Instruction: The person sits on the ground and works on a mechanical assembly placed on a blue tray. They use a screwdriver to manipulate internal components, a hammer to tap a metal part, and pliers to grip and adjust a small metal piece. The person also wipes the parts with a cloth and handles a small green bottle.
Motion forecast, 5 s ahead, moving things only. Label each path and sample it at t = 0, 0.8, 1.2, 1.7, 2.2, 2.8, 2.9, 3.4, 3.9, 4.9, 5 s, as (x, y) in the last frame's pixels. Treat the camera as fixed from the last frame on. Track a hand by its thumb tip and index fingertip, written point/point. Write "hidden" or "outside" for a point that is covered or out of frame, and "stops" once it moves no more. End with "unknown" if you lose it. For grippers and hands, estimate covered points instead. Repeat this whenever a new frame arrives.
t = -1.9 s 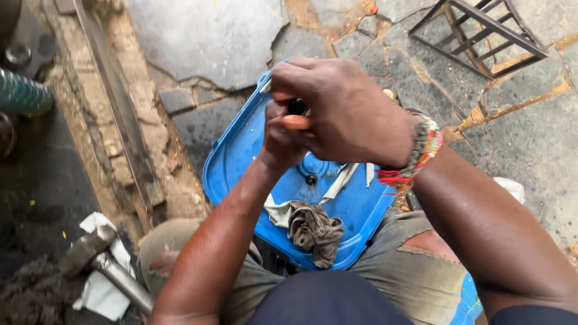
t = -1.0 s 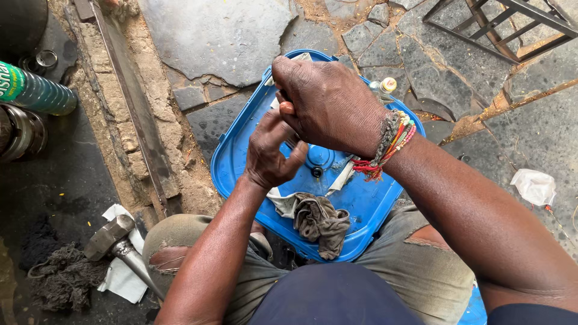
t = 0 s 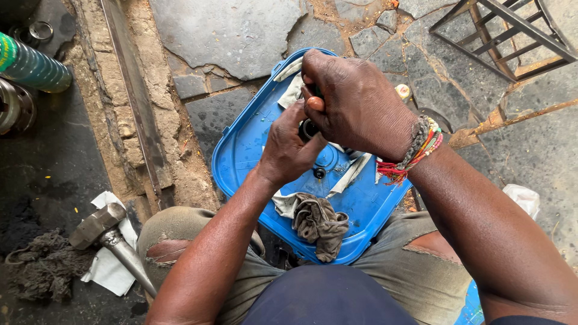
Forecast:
green-handled screwdriver: (312, 92) (309, 92) (301, 94) (306, 101) (308, 101) (323, 98) (325, 97) (338, 95) (342, 96) (328, 135) (328, 132)
cylindrical metal pump assembly: (309, 131) (311, 127) (313, 123) (312, 125) (313, 123) (307, 133) (307, 135) (312, 135) (311, 135) (250, 113) (249, 110)
blue plastic tray: (314, 157) (314, 157) (314, 157) (314, 157) (314, 157) (314, 157) (314, 157) (314, 157) (314, 157) (270, 142) (269, 137)
left hand: (327, 134)/(321, 115) (324, 130)/(316, 115) (325, 128)/(317, 112) (328, 127)/(316, 108) (320, 124)/(317, 107) (317, 134)/(316, 115) (321, 133)/(321, 118) (327, 135)/(326, 121) (325, 135)/(325, 122) (288, 110)/(286, 103) (284, 120)/(285, 109)
right hand: (303, 98)/(316, 84) (305, 86)/(315, 78) (301, 73)/(314, 63) (305, 79)/(316, 68) (307, 78)/(318, 66) (313, 105)/(322, 85) (316, 95)/(330, 82) (317, 97)/(337, 88) (321, 97)/(340, 86) (345, 119)/(354, 116) (345, 126)/(355, 123)

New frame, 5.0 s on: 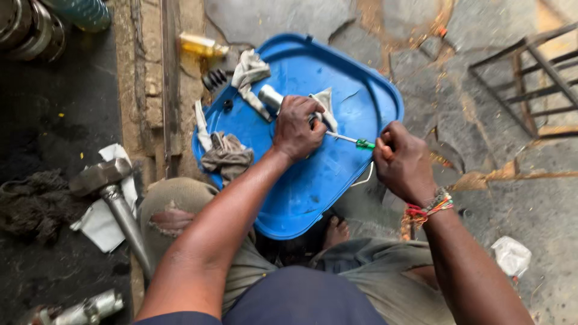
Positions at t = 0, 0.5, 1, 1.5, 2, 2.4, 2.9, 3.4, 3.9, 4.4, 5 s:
green-handled screwdriver: (361, 144) (393, 166) (409, 167) (410, 171) (345, 188) (323, 197) (334, 202) (334, 202) (331, 200) (404, 192) (445, 123)
cylindrical metal pump assembly: (287, 105) (309, 127) (326, 126) (362, 121) (360, 119) (363, 115) (373, 120) (371, 129) (367, 127) (368, 128) (374, 130)
blue plastic tray: (296, 135) (317, 149) (328, 151) (327, 147) stops
left hand: (317, 124)/(320, 113) (327, 145)/(345, 131) (343, 148)/(357, 118) (366, 144)/(373, 104) (365, 140)/(369, 103) (370, 135)/(369, 101) (382, 134)/(380, 110) (382, 121)/(378, 121) (376, 119)/(380, 120) (377, 124)/(382, 123) (379, 128)/(386, 129)
right hand: (374, 143)/(384, 143) (412, 164)/(419, 166) (428, 166)/(433, 173) (427, 170)/(432, 175) (356, 187)/(365, 183) (311, 207)/(346, 158) (356, 145)/(374, 112) (362, 142)/(369, 127) (333, 208)/(337, 194) (404, 202)/(401, 189) (443, 137)/(455, 116)

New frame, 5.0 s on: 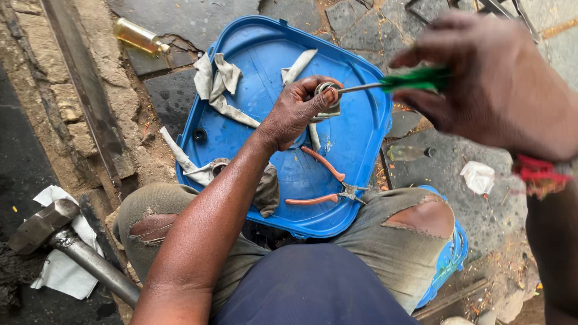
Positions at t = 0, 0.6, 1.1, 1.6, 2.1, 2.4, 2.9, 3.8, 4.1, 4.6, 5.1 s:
green-handled screwdriver: (397, 83) (356, 49) (357, 60) (370, 48) (371, 50) (371, 52) (372, 54) (369, 58) (370, 51) (364, 49) (359, 45)
cylindrical metal pump assembly: (327, 97) (325, 96) (326, 99) (331, 94) (334, 97) (334, 97) (337, 96) (338, 98) stops
left hand: (332, 96)/(340, 92) (321, 81)/(331, 91) (318, 85)/(331, 83) (322, 61)/(343, 78) (332, 53)/(355, 52) (332, 58)/(354, 63) (335, 60)/(352, 70) (350, 73)/(358, 60) (356, 67)/(360, 45) (354, 68)/(359, 62) (351, 64)/(356, 62)
right hand: (398, 96)/(406, 68) (381, 8)/(364, 62) (376, 26)/(356, 71) (383, 12)/(367, 58) (369, 22)/(361, 64) (370, 19)/(361, 63) (390, 13)/(368, 67) (399, 6)/(367, 54) (390, 12)/(351, 39) (373, 55)/(363, 68) (332, 116)/(332, 112)

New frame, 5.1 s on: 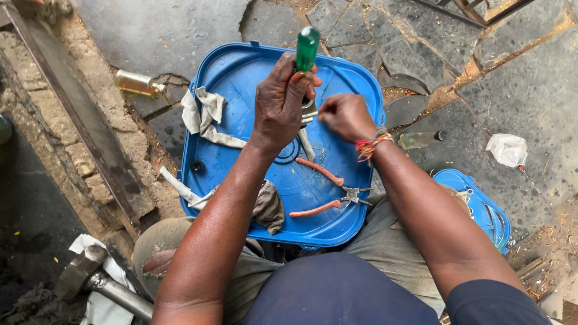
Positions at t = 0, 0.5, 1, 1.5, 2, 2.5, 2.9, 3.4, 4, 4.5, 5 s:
right hand: (321, 117)/(321, 112) (327, 73)/(315, 71) (311, 79)/(313, 77) (311, 78)/(315, 79) (309, 80)/(314, 82) (303, 83)/(308, 86) (308, 87)/(313, 82) (309, 76)/(306, 79) (316, 79)/(311, 74) (321, 78)/(321, 73) (313, 75)/(310, 72)

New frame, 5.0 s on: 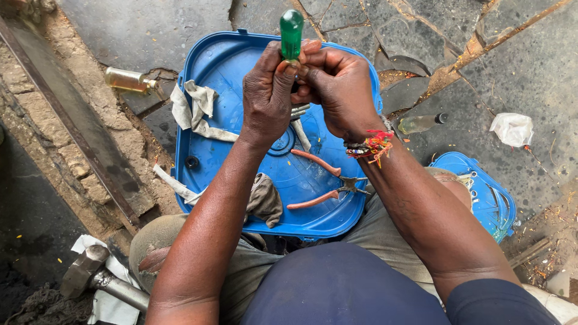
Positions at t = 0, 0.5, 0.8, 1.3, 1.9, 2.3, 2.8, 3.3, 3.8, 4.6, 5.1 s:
green-handled screwdriver: (291, 40) (283, 39) (288, 40) (287, 42) (293, 44) (297, 45) (310, 49) (314, 51) (325, 52) (331, 54) (322, 49)
cylindrical metal pump assembly: (298, 97) (293, 98) (296, 99) (293, 97) (295, 98) (288, 94) (290, 91) (273, 100) (258, 107) (264, 108) hidden
orange-handled pliers: (332, 183) (332, 183) (332, 183) (332, 183) (299, 200) (369, 120) (351, 12) (337, 22) (326, 25) (310, 38) (301, 36)
left hand: (294, 62)/(305, 51) (289, 61)/(302, 50) (291, 62)/(301, 51) (289, 66)/(300, 58) (292, 64)/(301, 59) (293, 67)/(299, 55) (304, 70)/(307, 51) (306, 70)/(310, 51) (315, 73)/(315, 54) (322, 76)/(321, 57) (311, 70)/(314, 53)
right hand: (300, 66)/(297, 63) (296, 79)/(288, 79) (296, 80)/(295, 79) (327, 158)/(326, 134) (318, 205)/(293, 153) (359, 150)/(397, 46) outside outside outside (335, 33)/outside (314, 27)/outside

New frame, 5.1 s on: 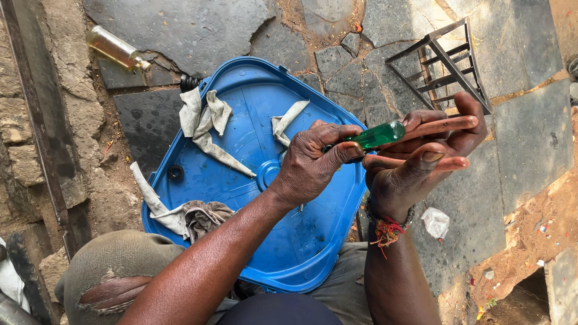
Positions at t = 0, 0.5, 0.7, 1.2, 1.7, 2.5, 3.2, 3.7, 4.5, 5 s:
green-handled screwdriver: (372, 137) (371, 137) (370, 139) (367, 136) (364, 134) (360, 134) (356, 130) (357, 131) stops
orange-handled pliers: (411, 147) (413, 145) (408, 149) (413, 143) (406, 147) (406, 133) stops
left hand: (357, 151)/(360, 135) (355, 150)/(360, 132) (354, 150)/(359, 135) (351, 149)/(358, 134) (348, 147)/(354, 131) (346, 148)/(353, 135) stops
right hand: (433, 150)/(456, 102) (438, 132)/(437, 116) (420, 154)/(452, 102) (454, 149)/(471, 81) (427, 149)/(459, 90) (427, 131)/(435, 78) (432, 128)/(444, 74) (430, 130)/(439, 75) (430, 131)/(440, 80) (430, 129)/(437, 84)

